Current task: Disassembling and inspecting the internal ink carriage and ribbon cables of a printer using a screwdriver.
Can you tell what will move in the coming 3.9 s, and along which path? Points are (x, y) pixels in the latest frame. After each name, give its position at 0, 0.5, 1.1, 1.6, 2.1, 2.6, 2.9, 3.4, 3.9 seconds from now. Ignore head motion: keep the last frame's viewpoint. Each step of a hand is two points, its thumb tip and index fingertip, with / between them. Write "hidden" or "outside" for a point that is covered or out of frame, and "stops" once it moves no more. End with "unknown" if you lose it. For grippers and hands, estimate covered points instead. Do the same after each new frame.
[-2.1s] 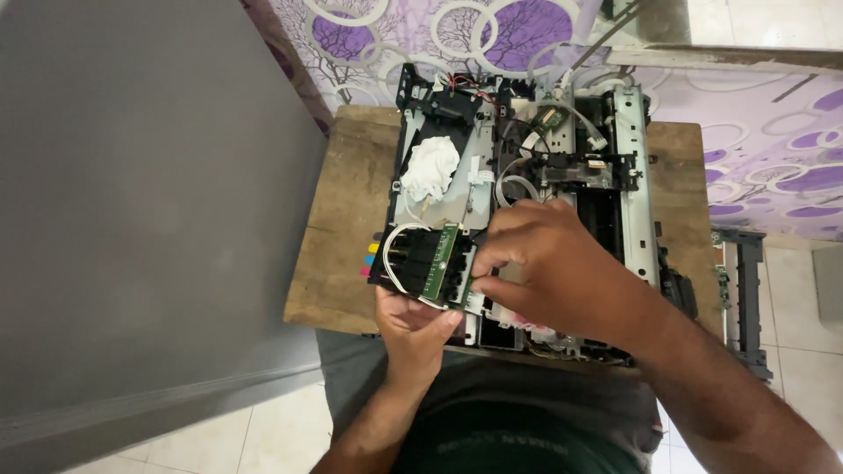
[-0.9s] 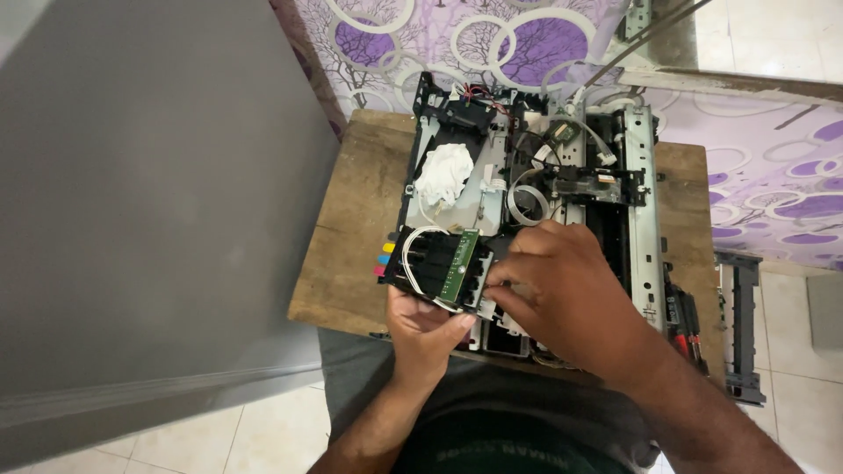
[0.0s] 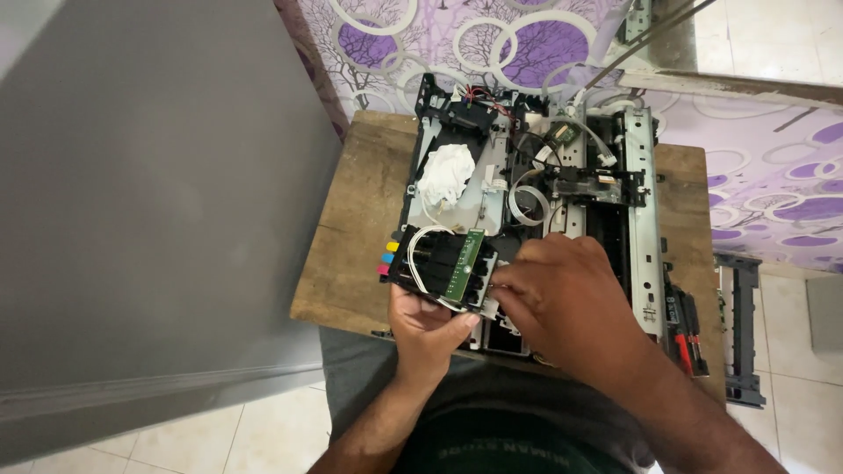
right hand: (497, 295)/(497, 292) (494, 296)/(499, 290) (489, 301)/(498, 294) (491, 293)/(496, 292) (494, 295)/(497, 294) (496, 296)/(497, 294) (497, 293)/(502, 295) (495, 291)/(499, 295) (635, 296)/(641, 270)

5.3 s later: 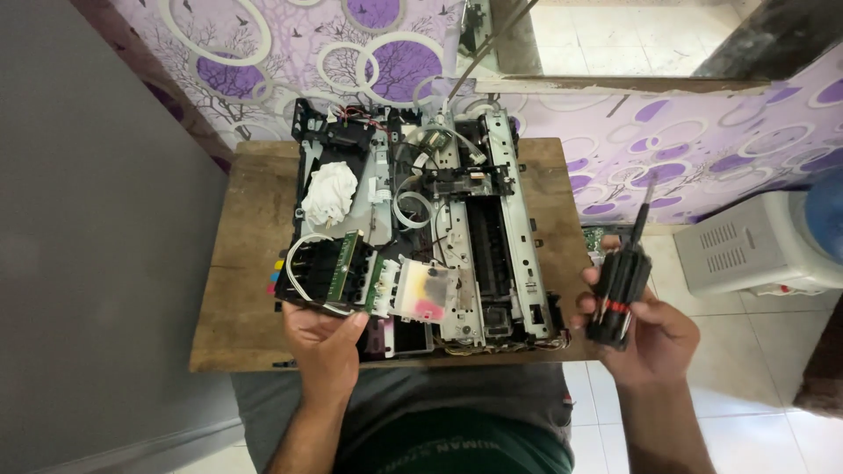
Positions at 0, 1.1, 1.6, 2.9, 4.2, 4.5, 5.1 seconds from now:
black ink cartridge holder assembly: (324, 271) (326, 272) (325, 272) (341, 275) (345, 273) (350, 272) (361, 270)
black and red multi-bit screwdriver: (619, 290) (653, 282) (546, 357) (497, 318) (501, 314) (507, 318) (532, 301)
left hand: (362, 314)/(317, 273) (364, 311)/(323, 271) (363, 312)/(322, 272) (380, 320)/(331, 308) (385, 320)/(340, 284) (388, 320)/(343, 286) (393, 320)/(347, 291)
right hand: (635, 308)/(607, 245) (668, 269)/(661, 225) (557, 328)/(524, 268) (488, 339)/(464, 291) (502, 337)/(474, 284) (509, 344)/(510, 281) (519, 328)/(524, 279)

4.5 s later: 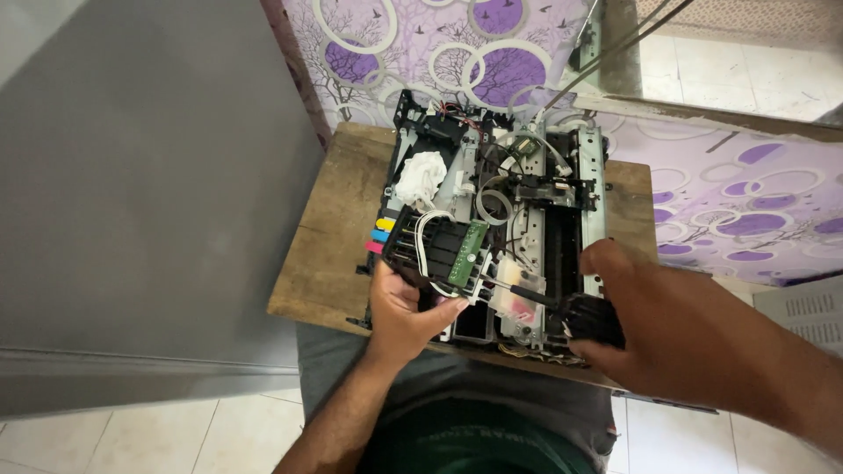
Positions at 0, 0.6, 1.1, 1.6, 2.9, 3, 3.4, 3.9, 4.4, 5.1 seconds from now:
black ink cartridge holder assembly: (439, 250) (447, 251) (449, 248) (443, 249) (436, 251) (436, 250) (431, 250) (430, 240) (435, 239) (428, 236)
black and red multi-bit screwdriver: (590, 319) (609, 314) (609, 316) (605, 313) (605, 312) (606, 305) (605, 305) (596, 298) (583, 281) (580, 277)
left hand: (465, 301)/(430, 262) (468, 303)/(429, 269) (474, 299)/(439, 257) (469, 299)/(432, 247) (464, 303)/(430, 263) (464, 302)/(430, 258) (460, 298)/(425, 251) (457, 287)/(427, 237) (452, 281)/(423, 230) (447, 277)/(415, 232)
right hand: (583, 347)/(594, 288) (586, 340)/(599, 294) (599, 346)/(595, 305) (596, 357)/(599, 291) (603, 345)/(612, 313) (599, 333)/(597, 289) (600, 337)/(601, 288) (596, 333)/(599, 278) (591, 322)/(583, 251) (593, 315)/(593, 265)

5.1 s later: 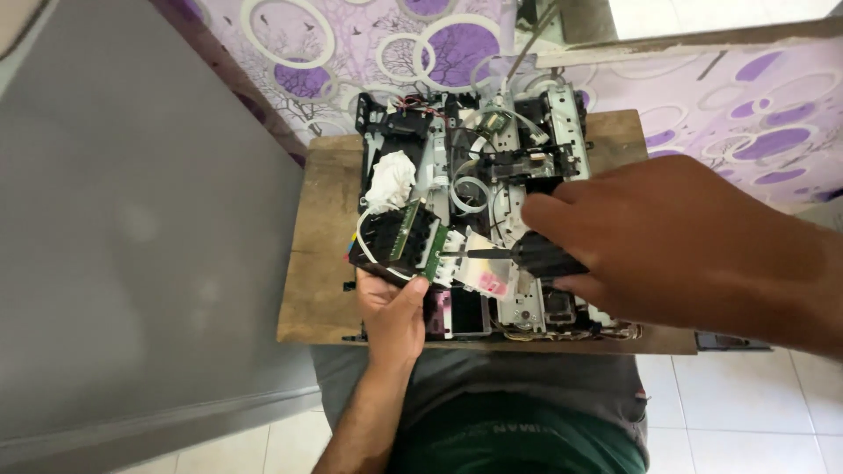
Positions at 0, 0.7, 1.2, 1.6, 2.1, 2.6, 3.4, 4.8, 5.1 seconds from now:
black and red multi-bit screwdriver: (549, 254) (559, 245) (565, 258) (566, 267) (566, 257) (557, 269) (561, 276) (628, 262) (621, 277)
left hand: (423, 278)/(386, 237) (433, 282)/(394, 246) (435, 286)/(397, 247) (438, 289)/(400, 259) (438, 287)/(396, 251) (439, 289)/(397, 250) (445, 297)/(407, 258) (420, 256)/(397, 252) (418, 241)/(404, 233)
right hand: (569, 292)/(560, 239) (567, 277)/(550, 215) (567, 294)/(542, 224) (548, 299)/(549, 238) (555, 284)/(566, 250) (548, 283)/(514, 264) (561, 286)/(521, 264) (622, 259)/(624, 233) (608, 265)/(643, 226)

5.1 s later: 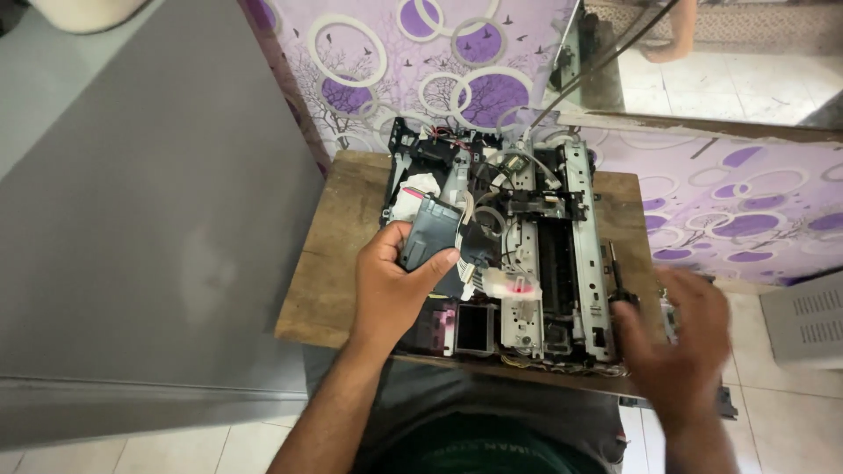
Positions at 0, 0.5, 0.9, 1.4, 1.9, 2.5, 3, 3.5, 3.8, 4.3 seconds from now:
black ink cartridge holder assembly: (436, 241) (442, 233) (430, 235) (425, 251) (426, 270) (437, 272) (454, 263) (433, 256) (437, 260) (440, 259)
left hand: (454, 254)/(440, 245) (456, 246)/(433, 242) (430, 247)/(420, 242) (425, 271)/(410, 266) (422, 290)/(407, 283) (455, 307)/(387, 253) (445, 290)/(407, 236) (424, 276)/(396, 241) (427, 273)/(399, 233) (434, 267)/(406, 221)
right hand: (614, 304)/(649, 273) (493, 288)/(479, 273) (485, 287)/(508, 259) (457, 379)/(459, 320) (461, 321)/(454, 325) (470, 322)/(489, 351) (474, 321)/(472, 317) (488, 316)/(477, 280) (477, 312)/(466, 286) (464, 315)/(454, 294)

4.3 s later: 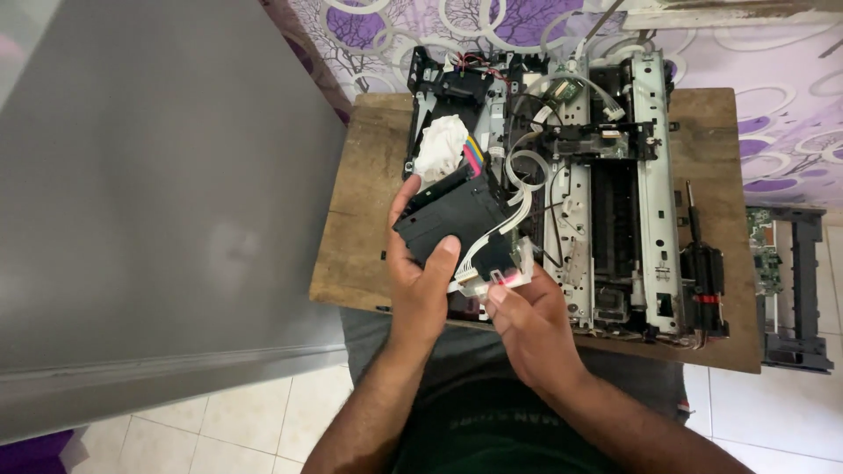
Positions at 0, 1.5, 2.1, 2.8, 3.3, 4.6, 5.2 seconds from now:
black ink cartridge holder assembly: (461, 226) (449, 276) (443, 271) (441, 274) (443, 274) (434, 284) (435, 284)
left hand: (451, 240)/(419, 184) (436, 310)/(424, 255) (429, 301)/(427, 268) (425, 304)/(413, 289) (428, 310)/(419, 291) (415, 306)/(415, 293) (396, 293)/(387, 270)
right hand: (492, 288)/(482, 263) (494, 381)/(507, 295) (493, 377)/(497, 291) (493, 376)/(501, 288) (496, 367)/(503, 286) (547, 359)/(535, 315) (497, 380)/(478, 311)

